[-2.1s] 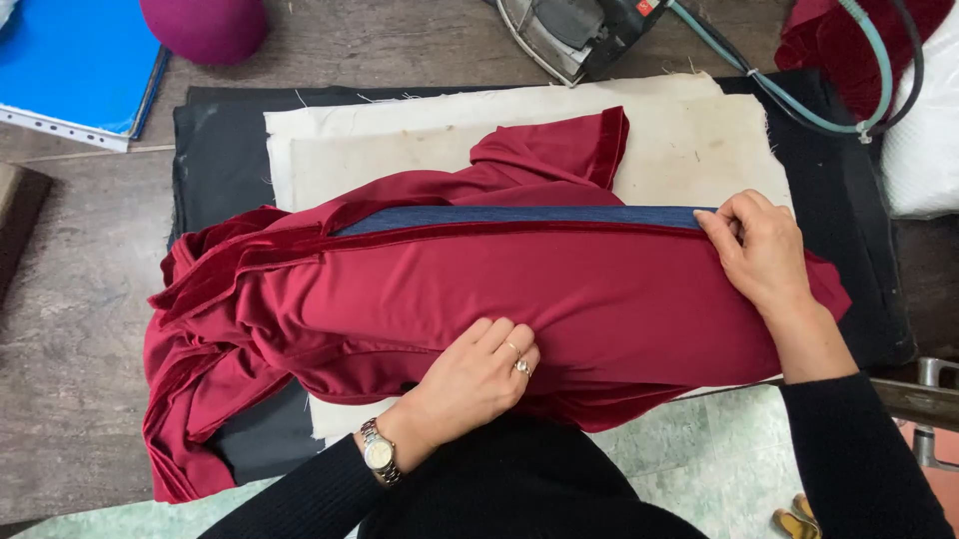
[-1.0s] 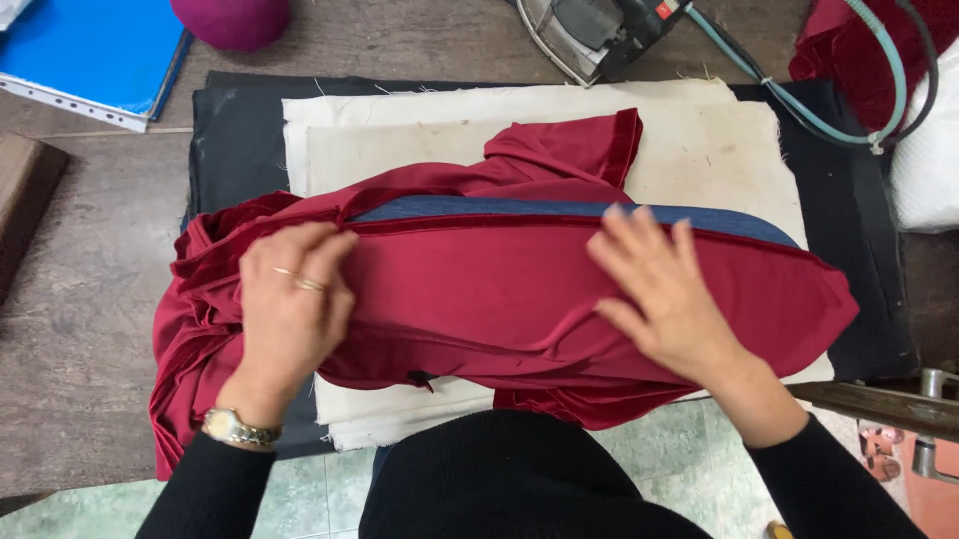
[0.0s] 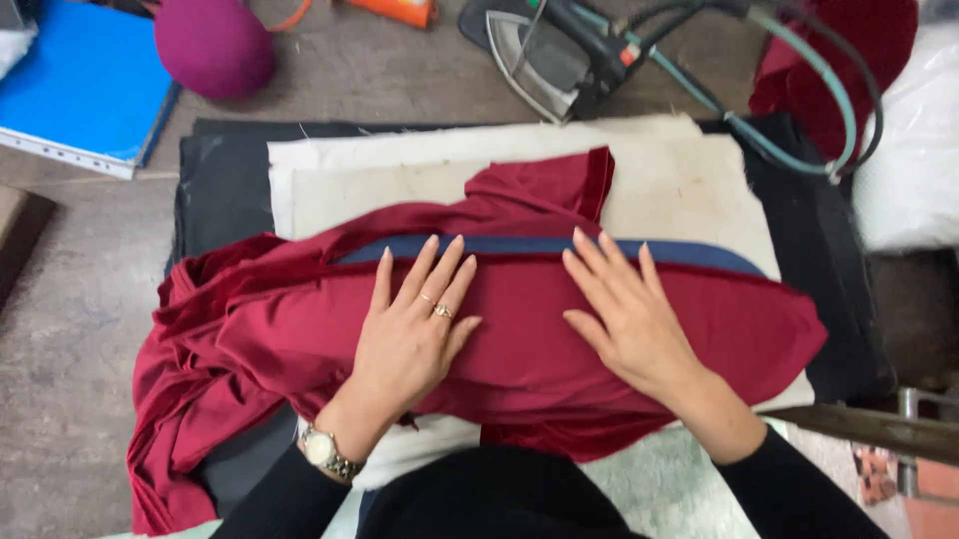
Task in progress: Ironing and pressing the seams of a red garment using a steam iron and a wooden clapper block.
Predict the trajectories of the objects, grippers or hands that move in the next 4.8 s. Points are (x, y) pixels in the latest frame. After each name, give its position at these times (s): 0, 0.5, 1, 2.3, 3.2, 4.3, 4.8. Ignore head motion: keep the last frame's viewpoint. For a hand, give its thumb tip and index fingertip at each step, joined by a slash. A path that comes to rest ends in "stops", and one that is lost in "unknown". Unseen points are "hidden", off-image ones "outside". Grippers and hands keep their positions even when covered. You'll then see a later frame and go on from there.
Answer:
red garment: (487, 326) (479, 317) (484, 334) (432, 336) (404, 322) (398, 340) (418, 338)
steam iron: (557, 57) (559, 22) (549, 50) (503, 286) (637, 267) (388, 323) (556, 318)
left hand: (473, 315)/(473, 260) (463, 302)/(447, 240) (464, 309)/(443, 256) (220, 296)/(229, 279) (487, 360)/(478, 287) (212, 267)/(219, 272) (215, 268)/(218, 274)
right hand: (569, 308)/(565, 255) (613, 51)/(620, 15) (529, 28)/(552, 45) (543, 273)/(582, 284) (680, 195)/(739, 231) (415, 302)/(468, 301) (588, 269)/(653, 299)

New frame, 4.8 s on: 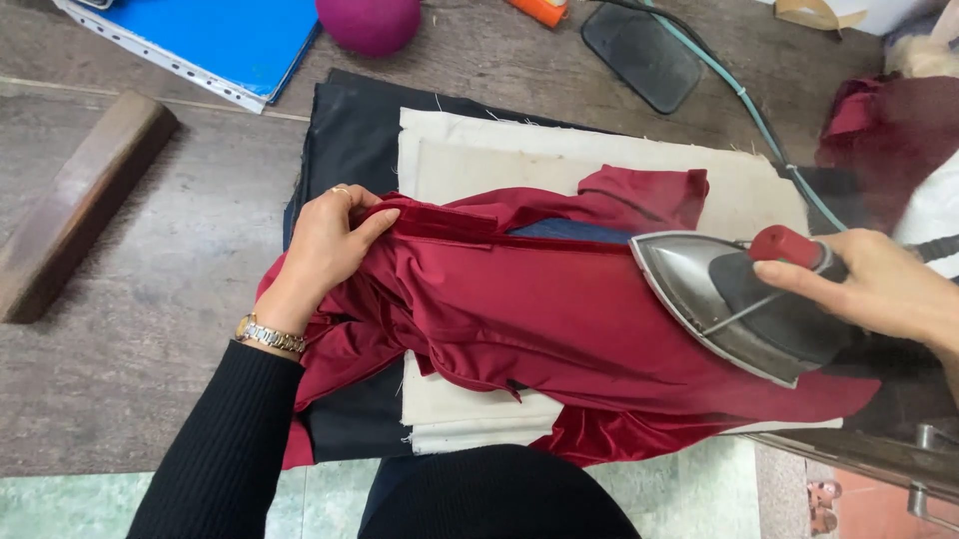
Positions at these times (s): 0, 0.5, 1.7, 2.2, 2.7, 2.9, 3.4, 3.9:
red garment: (532, 311) (511, 335) (553, 318) (553, 318) (553, 318) (553, 318) (603, 326) (624, 325)
steam iron: (749, 304) (559, 269) (839, 246) (698, 89) (655, 77) stops
wooden clapper block: (81, 205) (81, 205) (112, 188) (179, 210) (264, 238) (460, 216) (656, 257) (607, 191)
left hand: (394, 210)/(386, 217) (397, 209)/(387, 220) (148, 215)/(94, 174) unknown
right hand: (759, 267)/(815, 302) (521, 265)/(611, 261) (833, 190)/(912, 232) (688, 42)/(717, 76) (663, 39)/(685, 55) (760, 87)/(765, 81) (818, 284)/(816, 271) (810, 284)/(807, 271)

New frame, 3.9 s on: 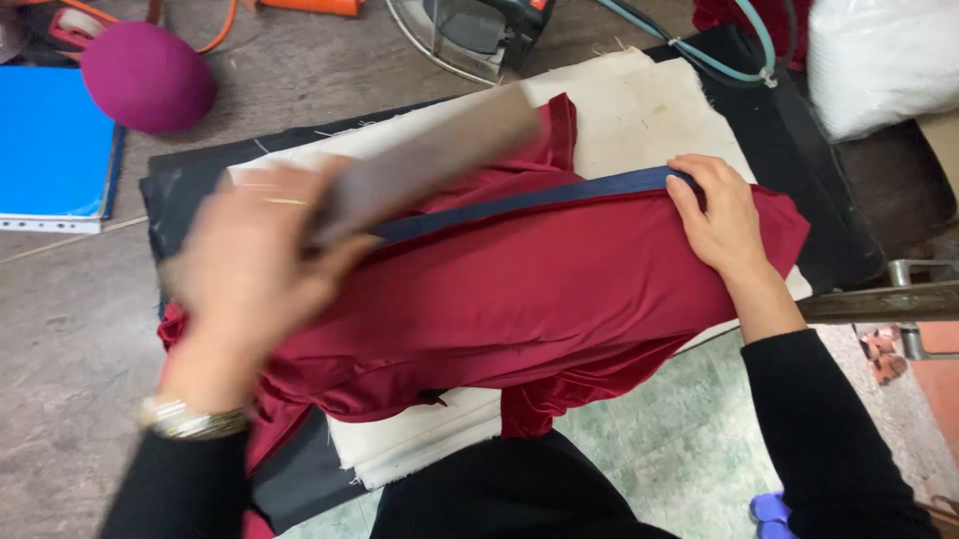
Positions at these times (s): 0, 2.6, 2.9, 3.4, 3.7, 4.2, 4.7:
red garment: (494, 299) (580, 268) (720, 264) (551, 281) (519, 291) (516, 300) (556, 333)
wooden clapper block: (367, 192) hidden hidden hidden (354, 348) stops
right hand: (672, 179)/(669, 165) (668, 175)/(667, 162) (815, 150)/(794, 143) (790, 249)/(757, 232) (740, 285)/(730, 276) (758, 292)/(744, 280) (912, 290)/(874, 266)

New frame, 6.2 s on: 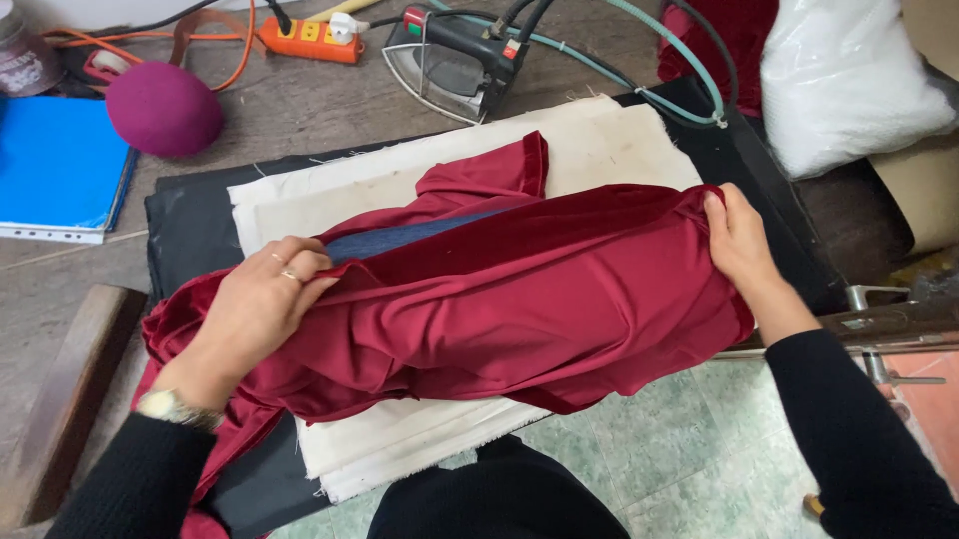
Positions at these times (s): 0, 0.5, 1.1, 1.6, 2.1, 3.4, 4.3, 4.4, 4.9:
red garment: (450, 317) (446, 320) (424, 327) (465, 345) (445, 341) (437, 342) (433, 343) (439, 345) (425, 345)
steam iron: (457, 64) (457, 64) (457, 64) (457, 64) (457, 64) (457, 64) (448, 61) (457, 55) (630, 192)
left hand: (332, 280)/(325, 267) (272, 266)/(256, 249) (126, 312)/(128, 309) (226, 292)/(238, 311) (257, 297)/(252, 311) (396, 295)/(383, 238) (382, 272)/(354, 225) (383, 275)/(356, 222) (366, 281)/(349, 236)
right hand: (716, 196)/(720, 212) (735, 193)/(735, 210) (733, 238)/(728, 232) (784, 226)/(779, 220) (740, 246)/(732, 235) (627, 202)/(619, 163) (422, 40)/(454, 50) (437, 26)/(471, 47) (644, 152)/(678, 169)

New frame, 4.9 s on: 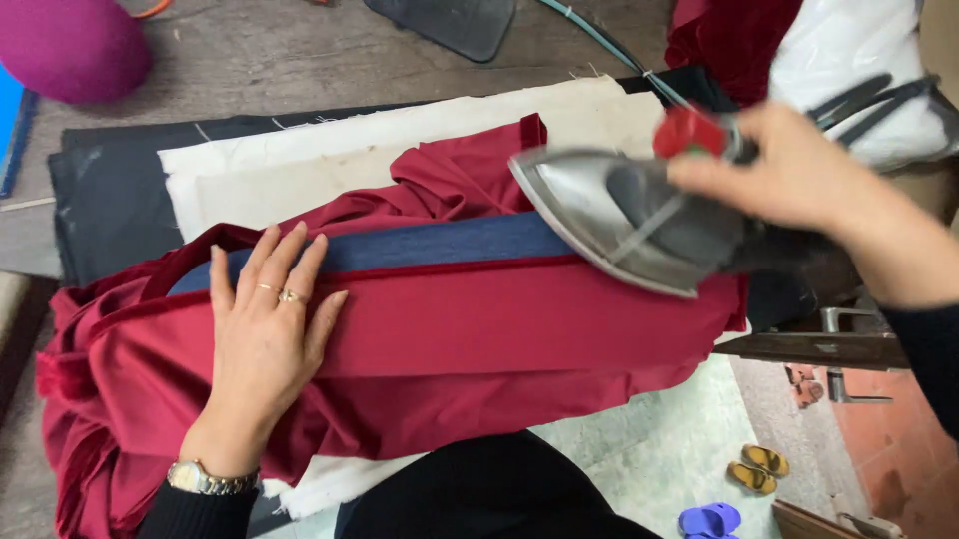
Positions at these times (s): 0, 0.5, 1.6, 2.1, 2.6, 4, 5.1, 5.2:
steam iron: (652, 213) (634, 286) (409, 329) (677, 285) (776, 213) (774, 260) (702, 298) (664, 310)
wooden clapper block: (18, 329) (18, 329) outside outside (377, 291) (271, 286) stops
left hand: (342, 294)/(322, 240) (279, 331)/(269, 289) (3, 419)/outside (43, 372)/outside (378, 322)/(359, 251) (276, 324)/(242, 250) (276, 318)/(243, 243) (277, 318)/(246, 242)
right hand: (674, 169)/(708, 193) (639, 271)/(681, 280) (376, 306)/(474, 290) (675, 238)/(726, 262) (778, 174)/(838, 216) (766, 216)/(824, 255) (682, 263)/(748, 294) (642, 285)/(715, 316)

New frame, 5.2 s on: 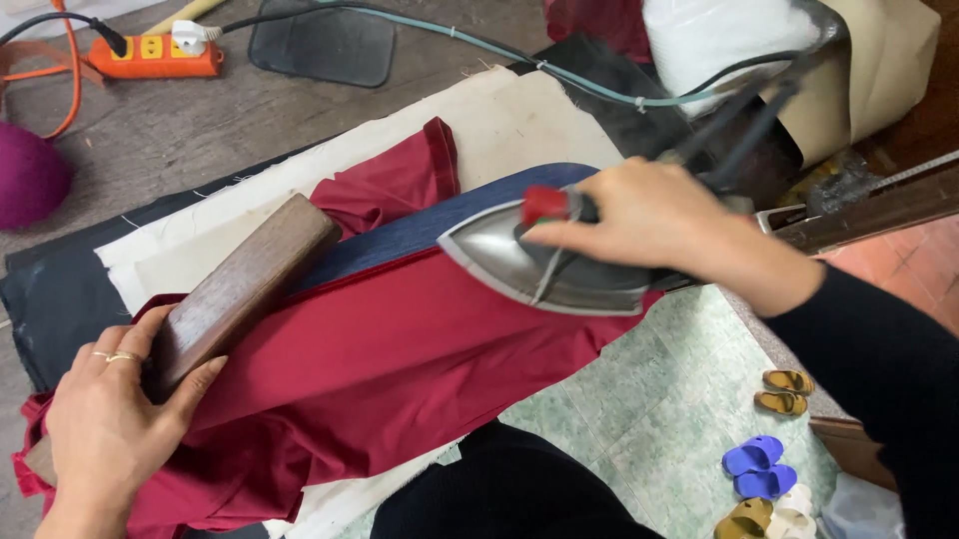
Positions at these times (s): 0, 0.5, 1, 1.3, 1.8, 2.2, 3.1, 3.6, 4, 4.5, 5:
red garment: (360, 352) (360, 352) (360, 352) (360, 352) (360, 352) (360, 352) (386, 350) (380, 351) (369, 349) (389, 352) (390, 349)
steam iron: (551, 252) (643, 203) (557, 93) (409, 54) (353, 56) stops
wooden clapper block: (195, 329) (199, 331) (428, 255) (438, 258) (436, 251) (440, 267) (327, 243) outside outside hidden hidden
left hand: (218, 365)/(171, 305) (222, 369)/(178, 310) (434, 294)/(421, 231) (444, 294)/(425, 231) (431, 254)/(426, 227) (458, 282)/(435, 246) (346, 283)/(311, 222) outside outside (372, 280)/(359, 257) (411, 285)/(393, 275)
right hand: (522, 235)/(601, 244) (615, 150)/(672, 178) (531, 40)/(583, 63) (367, 19)/(415, 35) (329, 24)/(357, 31) (580, 86)/(579, 92) (648, 196)/(630, 207) (574, 192)/(562, 199) (604, 170)/(590, 176) (646, 215)/(616, 184) (655, 223)/(655, 213)

